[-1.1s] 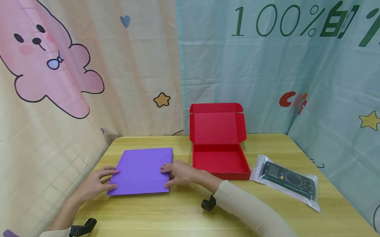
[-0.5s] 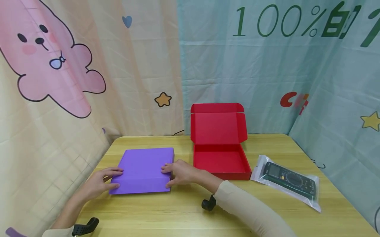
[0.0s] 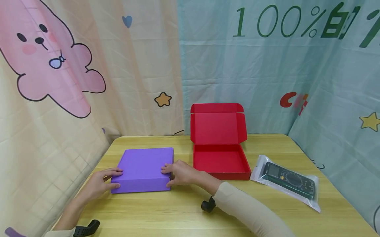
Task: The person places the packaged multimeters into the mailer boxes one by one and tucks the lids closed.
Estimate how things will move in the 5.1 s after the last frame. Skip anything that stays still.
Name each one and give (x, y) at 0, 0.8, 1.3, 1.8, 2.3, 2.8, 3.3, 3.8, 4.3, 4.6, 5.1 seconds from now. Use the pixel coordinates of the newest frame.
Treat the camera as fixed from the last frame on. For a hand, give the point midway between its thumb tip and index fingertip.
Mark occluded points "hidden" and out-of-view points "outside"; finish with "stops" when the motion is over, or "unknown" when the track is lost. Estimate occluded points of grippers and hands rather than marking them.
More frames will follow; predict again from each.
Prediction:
purple mailer box: (144, 170) (145, 168) (145, 167) (146, 166) (143, 158) (141, 153) (139, 150) stops
left hand: (119, 181) (119, 180) (120, 180) (120, 178) (119, 170) (117, 164) (114, 160) (114, 159) (120, 152) (123, 147) (128, 145)
right hand: (161, 180) (161, 178) (161, 179) (161, 176) (158, 168) (154, 163) (151, 159) (150, 159) (148, 154) (151, 151) (159, 146)

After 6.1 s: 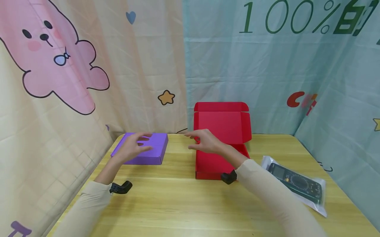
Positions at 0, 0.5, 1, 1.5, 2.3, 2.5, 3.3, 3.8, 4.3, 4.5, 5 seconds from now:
left hand: (150, 141) (158, 144) (166, 146) (174, 150) (186, 157) (187, 158) (195, 162) (196, 166) stops
right hand: (185, 142) (195, 143) (205, 142) (213, 143) (227, 145) (232, 146) (245, 148) (256, 154) (269, 161) (272, 163) (280, 169)

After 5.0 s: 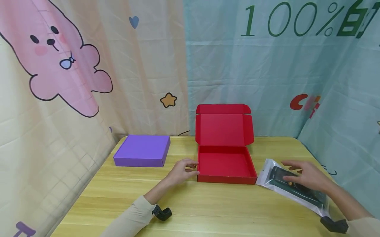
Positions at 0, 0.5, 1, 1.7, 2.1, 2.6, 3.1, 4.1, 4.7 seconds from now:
multimeter in plastic bag: (294, 186) (294, 186) (294, 184) (288, 164) (282, 161) (277, 158) (269, 155) (248, 156) (233, 158)
right hand: (282, 172) (287, 181) (287, 178) (281, 161) (272, 156) (266, 154) (258, 153) (240, 155) (225, 157)

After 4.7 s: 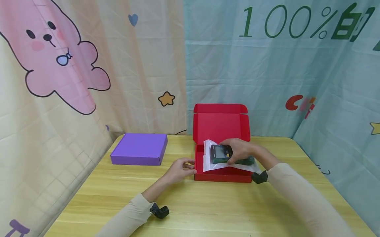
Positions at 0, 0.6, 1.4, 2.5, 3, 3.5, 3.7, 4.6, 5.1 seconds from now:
multimeter in plastic bag: (230, 157) (224, 160) (221, 163) stops
left hand: (195, 167) (195, 168) (195, 167) (195, 166) (195, 153) (190, 133) (189, 129) (193, 127) (193, 128)
right hand: (222, 156) (215, 160) (212, 163) (215, 160) (220, 152) (229, 138) (233, 132) (248, 126) (247, 128)

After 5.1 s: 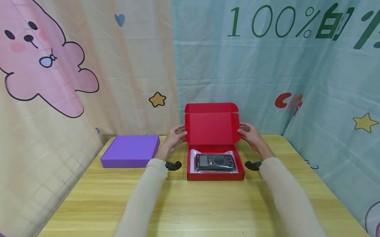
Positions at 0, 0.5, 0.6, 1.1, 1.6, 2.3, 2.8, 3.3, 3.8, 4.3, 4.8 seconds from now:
red mailer box: (214, 146) (214, 146) (214, 146) (214, 145) (215, 146) (215, 148) (216, 151) (216, 156) stops
left hand: (185, 129) (187, 130) (187, 130) (189, 133) (189, 135) (190, 139) (189, 143) (190, 147) (190, 148) (185, 146) (185, 146)
right hand: (238, 126) (235, 127) (235, 128) (234, 130) (234, 133) (235, 137) (235, 140) (235, 145) (236, 147) (247, 143) (246, 144)

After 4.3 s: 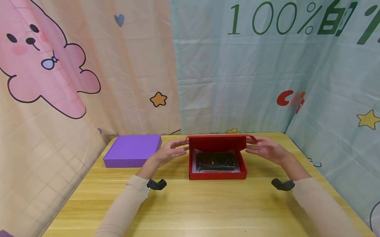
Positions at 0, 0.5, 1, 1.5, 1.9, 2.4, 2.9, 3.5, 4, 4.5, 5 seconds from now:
left hand: (186, 145) (186, 145) (187, 149) (186, 152) (187, 155) (187, 160) (187, 163) (189, 161) (189, 162) (189, 163) (190, 165)
right hand: (249, 142) (247, 143) (248, 147) (248, 151) (249, 154) (248, 159) (248, 162) (244, 160) (244, 162) stops

